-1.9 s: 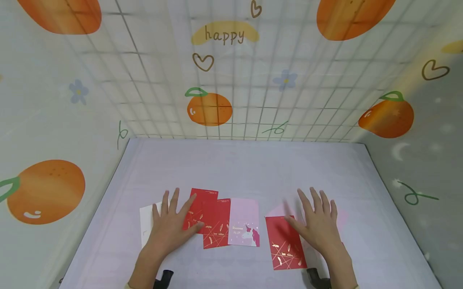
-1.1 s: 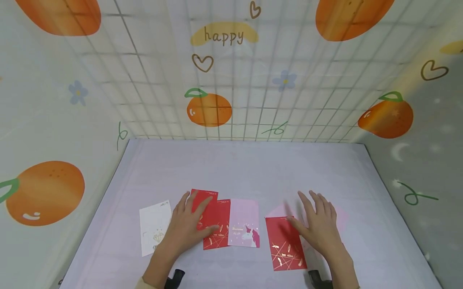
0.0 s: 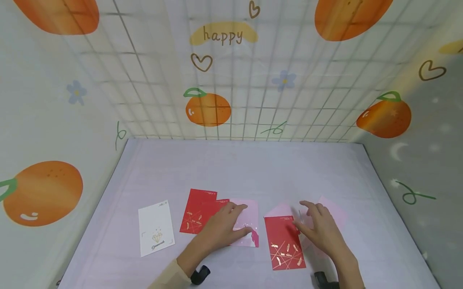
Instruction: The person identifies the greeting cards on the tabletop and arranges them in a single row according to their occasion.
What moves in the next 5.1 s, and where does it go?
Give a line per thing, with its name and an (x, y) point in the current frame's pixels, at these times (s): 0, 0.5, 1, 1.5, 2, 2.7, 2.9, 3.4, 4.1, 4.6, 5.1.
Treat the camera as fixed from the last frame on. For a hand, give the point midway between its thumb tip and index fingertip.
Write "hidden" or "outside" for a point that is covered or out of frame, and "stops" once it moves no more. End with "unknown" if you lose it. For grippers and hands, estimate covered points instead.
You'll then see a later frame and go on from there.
red greeting card with gold pattern: (285, 242) (285, 242) (285, 242) (285, 242) (285, 242) (286, 242) (286, 242) (284, 241) (275, 231) (257, 222) (239, 218)
left hand: (247, 219) (264, 223) (266, 224) (266, 227) (267, 228) (268, 229) (267, 229) (266, 227) (258, 217) (243, 205) (227, 201)
right hand: (295, 214) (290, 221) (288, 223) (287, 223) (288, 223) (290, 223) (290, 222) (289, 218) (283, 210) (269, 202) (252, 197)

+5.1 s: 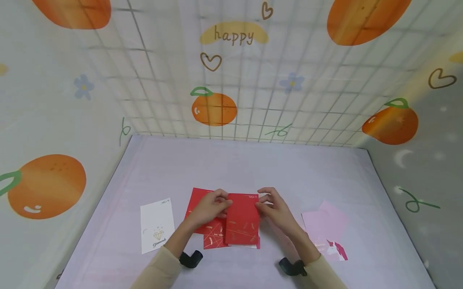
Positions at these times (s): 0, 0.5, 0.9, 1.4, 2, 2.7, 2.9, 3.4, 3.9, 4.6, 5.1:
red greeting card with gold pattern: (242, 219) (236, 218) (238, 213) (246, 201) (247, 200) (241, 191) (240, 189) (239, 187) (228, 178) (195, 157) (176, 152)
left hand: (230, 202) (223, 200) (224, 201) (230, 210) (231, 210) (226, 202) (225, 200) (223, 196) (213, 187) (180, 166) (161, 161)
right hand: (255, 198) (247, 198) (249, 194) (260, 183) (261, 181) (255, 193) (253, 195) (252, 194) (242, 184) (207, 164) (187, 160)

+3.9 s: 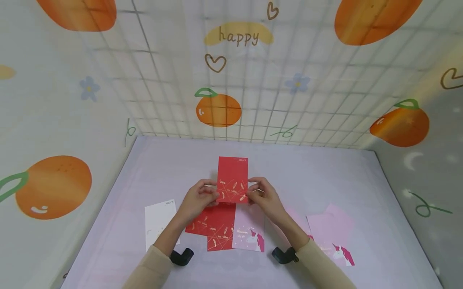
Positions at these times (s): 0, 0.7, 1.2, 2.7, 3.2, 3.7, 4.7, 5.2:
red greeting card with gold pattern: (232, 180) (199, 158) (180, 153) (171, 158) stops
left hand: (217, 188) (184, 167) (165, 162) (154, 165) (168, 166) (189, 179) (203, 200) (206, 204)
right hand: (246, 186) (211, 165) (191, 161) (182, 165) (194, 164) (212, 178) (232, 203) (234, 202)

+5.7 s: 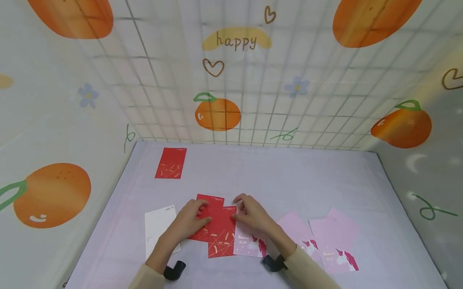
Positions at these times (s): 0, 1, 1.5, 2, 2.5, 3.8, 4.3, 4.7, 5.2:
red greeting card with gold pattern: (222, 232) (222, 231) (220, 231) (220, 231) (218, 228) (232, 216) (237, 211) (236, 211) (234, 208)
left hand: (208, 213) (209, 217) (208, 213) (209, 212) (208, 208) (217, 212) stops
right hand: (231, 209) (232, 210) (233, 209) (234, 208) (235, 208) (246, 195) stops

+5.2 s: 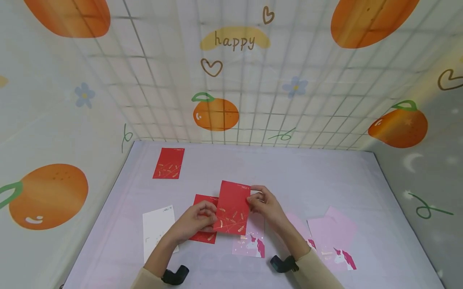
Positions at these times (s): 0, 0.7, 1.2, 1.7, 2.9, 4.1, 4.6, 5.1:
red greeting card with gold pattern: (232, 208) (228, 200) (227, 199) (223, 191) (195, 163) stops
left hand: (216, 215) (213, 209) (212, 207) (207, 200) (181, 168) stops
right hand: (247, 193) (242, 205) (241, 205) (237, 197) (207, 168) (203, 168) (203, 168) (206, 169)

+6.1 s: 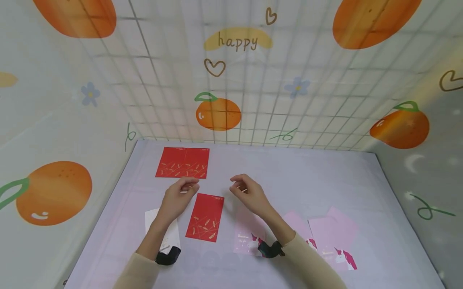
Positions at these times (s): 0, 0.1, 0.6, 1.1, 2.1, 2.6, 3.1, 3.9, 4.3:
left hand: (197, 184) (199, 186) (200, 192) (200, 193) (195, 197) (196, 198) (196, 200) (196, 198) (197, 196)
right hand: (229, 184) (231, 187) (232, 192) (230, 192) (221, 199) stops

